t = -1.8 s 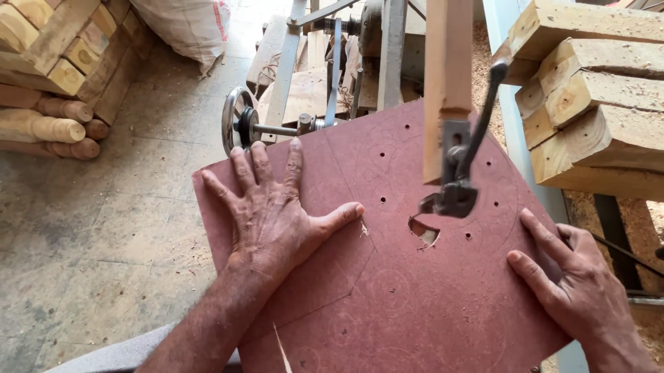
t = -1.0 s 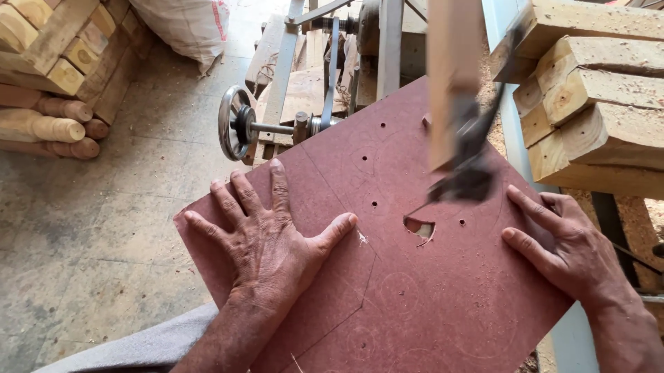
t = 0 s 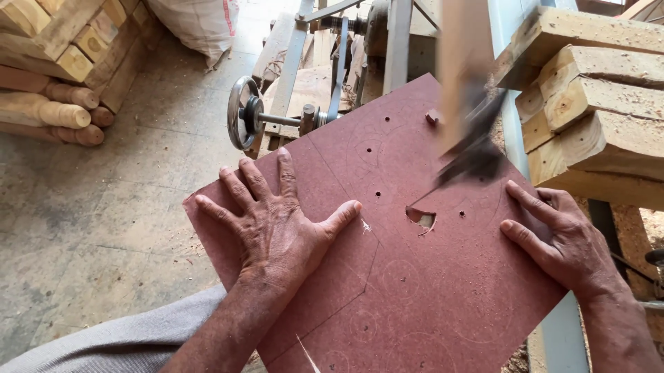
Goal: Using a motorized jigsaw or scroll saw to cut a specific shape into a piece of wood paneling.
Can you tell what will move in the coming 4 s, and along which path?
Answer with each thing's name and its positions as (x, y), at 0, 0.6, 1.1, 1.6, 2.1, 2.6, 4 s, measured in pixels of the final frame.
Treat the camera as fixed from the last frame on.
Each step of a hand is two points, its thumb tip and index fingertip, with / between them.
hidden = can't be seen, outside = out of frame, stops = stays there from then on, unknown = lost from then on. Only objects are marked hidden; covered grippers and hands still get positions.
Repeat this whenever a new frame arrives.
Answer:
left hand: (353, 213)/(278, 151) (354, 211)/(282, 148) (352, 210)/(284, 142) (353, 205)/(285, 140) (349, 201)/(285, 138) (352, 202)/(288, 137) (356, 196)/(306, 121)
right hand: (505, 228)/(511, 189) (506, 229)/(513, 190) (508, 233)/(517, 194) (509, 232)/(519, 194) (500, 234)/(511, 196) (504, 238)/(516, 201) (507, 259)/(525, 225)

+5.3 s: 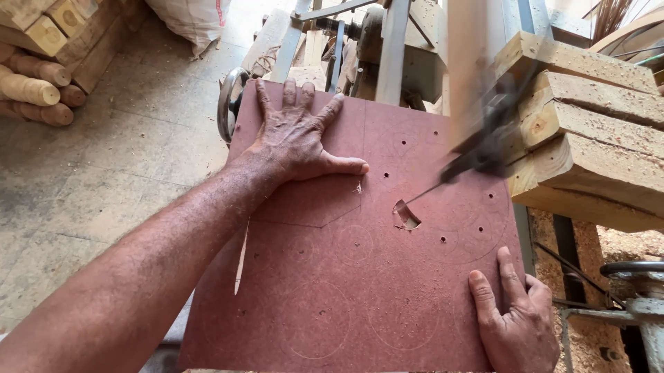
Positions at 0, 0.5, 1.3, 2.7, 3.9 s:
reddish-brown wood panel: (363, 224) (363, 220) (362, 214) (366, 214) (362, 210)
left hand: (359, 177)/(339, 99) (361, 172)/(346, 97) (367, 166)/(362, 90) (376, 164)/(376, 91) (375, 160)/(377, 91)
right hand: (473, 279)/(504, 257) (468, 282)/(503, 264) (461, 290)/(501, 277) (461, 300)/(503, 294) (452, 297)/(495, 290)

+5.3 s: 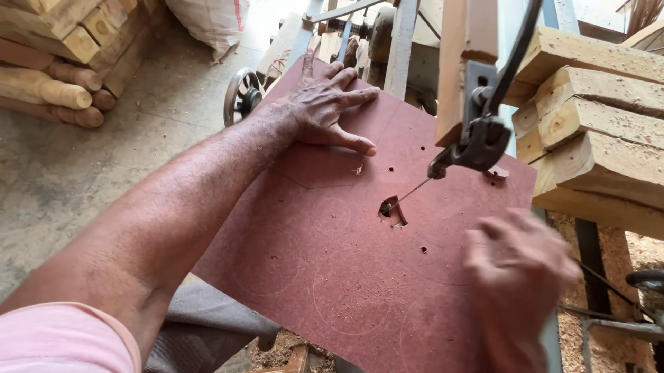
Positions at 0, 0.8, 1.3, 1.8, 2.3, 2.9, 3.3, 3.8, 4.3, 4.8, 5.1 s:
reddish-brown wood panel: (358, 209) (362, 210) (383, 254) (412, 243) (416, 238) (411, 236) (408, 228) (405, 230) (402, 231) stops
left hand: (365, 162)/(375, 91) (372, 148)/(369, 77) (317, 238)/(256, 205) (355, 200)/(337, 114) (365, 188)/(364, 98) (363, 185)/(352, 98) (360, 177)/(346, 93) (357, 180)/(344, 96) (355, 183)/(341, 98) stops
right hand: (474, 242)/(497, 224) (472, 175)/(497, 173) (345, 288)/(394, 242) (339, 357)/(381, 255) (315, 363)/(362, 273) (336, 360)/(364, 275) (338, 351)/(364, 261) (338, 354)/(360, 264) (339, 358)/(359, 267) (349, 360)/(361, 268) (358, 359)/(363, 269)

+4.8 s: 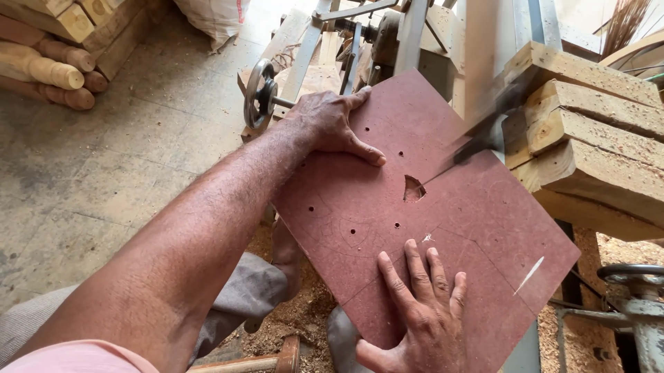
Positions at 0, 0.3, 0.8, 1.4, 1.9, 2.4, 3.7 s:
reddish-brown wood panel: (422, 218) (422, 216) (421, 214) (420, 213) (421, 208) (425, 204) (433, 214)
left hand: (377, 173)/(362, 90) (377, 171)/(360, 90) (379, 171)/(359, 89) (377, 169)/(359, 87) (366, 162)/(353, 83) (368, 158)/(348, 83) (225, 58)/(199, 24)
right hand: (366, 344)/(382, 255) (375, 343)/(384, 255) (378, 343)/(386, 255) (377, 342)/(387, 253) (360, 335)/(380, 245) (358, 317)/(380, 255) outside/(380, 353)

